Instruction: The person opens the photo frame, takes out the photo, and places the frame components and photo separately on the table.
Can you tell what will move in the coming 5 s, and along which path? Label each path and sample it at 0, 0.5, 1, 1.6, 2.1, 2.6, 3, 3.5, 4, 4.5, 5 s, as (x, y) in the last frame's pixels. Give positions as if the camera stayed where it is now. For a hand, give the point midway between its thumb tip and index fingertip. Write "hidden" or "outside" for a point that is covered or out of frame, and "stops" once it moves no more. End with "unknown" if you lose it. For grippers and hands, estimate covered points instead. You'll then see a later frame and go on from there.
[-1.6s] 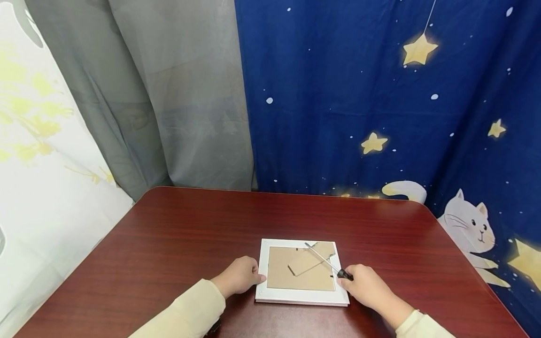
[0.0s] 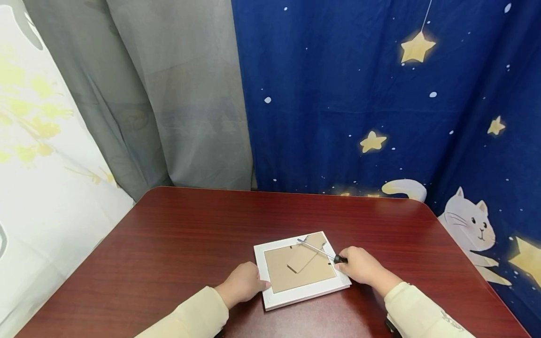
black-handled screwdriver: (330, 256) (335, 250) (345, 262) (339, 267) (339, 266) (340, 261) (340, 258) (339, 253) (338, 250) (339, 249) (354, 250)
left hand: (259, 288) (254, 279) (246, 252) (252, 254) (252, 255) (251, 257) (251, 260) (251, 264) (252, 268) (252, 270) (256, 253)
right hand: (333, 268) (337, 265) (346, 277) (340, 283) (341, 281) (341, 276) (341, 273) (341, 268) (339, 263) (340, 262) (351, 262)

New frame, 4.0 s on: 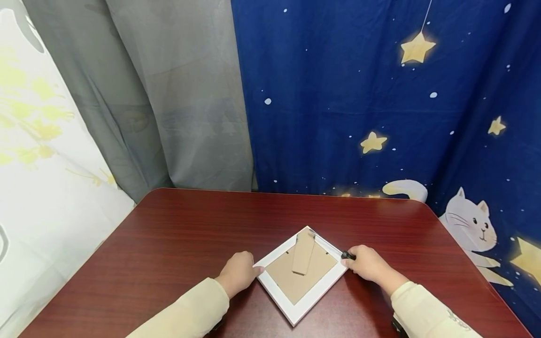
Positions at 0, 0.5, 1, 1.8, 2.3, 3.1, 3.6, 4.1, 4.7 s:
black-handled screwdriver: (339, 251) (339, 250) (354, 250) (335, 273) (331, 273) (329, 269) (329, 264) (328, 260) (328, 257)
left hand: (252, 269) (252, 271) (257, 254) (268, 255) (269, 258) (268, 260) (267, 263) (267, 266) (267, 267)
right hand: (340, 264) (341, 263) (351, 263) (338, 291) (334, 289) (332, 283) (333, 278) (332, 273) (331, 272)

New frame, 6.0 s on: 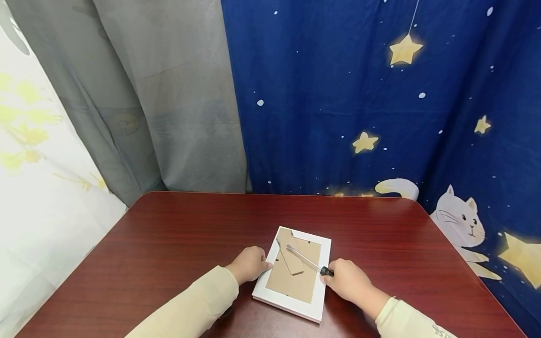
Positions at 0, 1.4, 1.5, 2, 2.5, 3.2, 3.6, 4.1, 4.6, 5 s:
black-handled screwdriver: (318, 268) (316, 259) (315, 260) (314, 258) (315, 260) (312, 263) (312, 264) (309, 264) (307, 260) (303, 255)
right hand: (323, 282) (321, 273) (320, 273) (319, 271) (322, 272) (320, 275) (321, 273) (320, 275) (318, 267) (314, 259)

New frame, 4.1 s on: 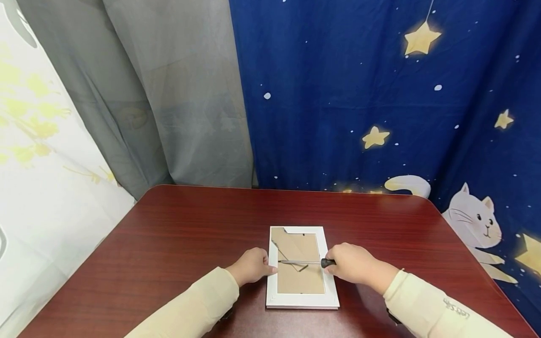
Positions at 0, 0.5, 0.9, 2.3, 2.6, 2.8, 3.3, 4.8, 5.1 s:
white photo frame: (300, 266) (299, 265) (300, 265) (300, 276) (299, 277) (299, 266) stops
black-handled screwdriver: (314, 262) (313, 258) (309, 253) hidden hidden (280, 255) (304, 255) (322, 266) (323, 265)
right hand: (326, 273) (324, 265) (320, 257) (270, 240) (272, 241) (284, 241) (315, 260) (327, 280) (327, 279)

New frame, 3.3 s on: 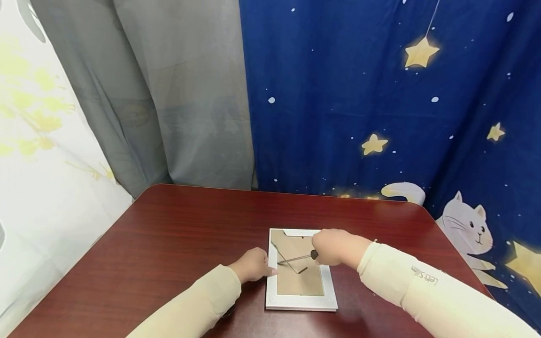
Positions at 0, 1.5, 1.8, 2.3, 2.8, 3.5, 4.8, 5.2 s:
black-handled screwdriver: (305, 256) (322, 268) (322, 267) (323, 264) (323, 262) (322, 259) (322, 256) (330, 251)
left hand: (265, 273) (265, 279) (266, 280) (268, 282) (269, 287) (272, 292) (274, 295) (257, 272)
right hand: (316, 261) (326, 282) (326, 280) (327, 275) (327, 273) (326, 271) (325, 266) (332, 262)

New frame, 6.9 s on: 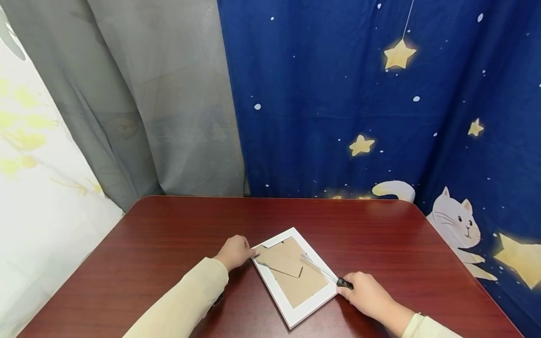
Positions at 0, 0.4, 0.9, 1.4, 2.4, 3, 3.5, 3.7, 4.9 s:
black-handled screwdriver: (334, 278) (332, 276) (331, 271) (331, 266) (328, 258) (327, 254) (327, 253) (329, 252) (328, 275)
left hand: (248, 255) (250, 254) (249, 255) (247, 259) (244, 268) (244, 276) (247, 276) (245, 267) (254, 261)
right hand: (335, 293) (334, 291) (333, 286) (334, 280) (332, 271) (331, 267) (331, 266) (332, 265) (331, 290)

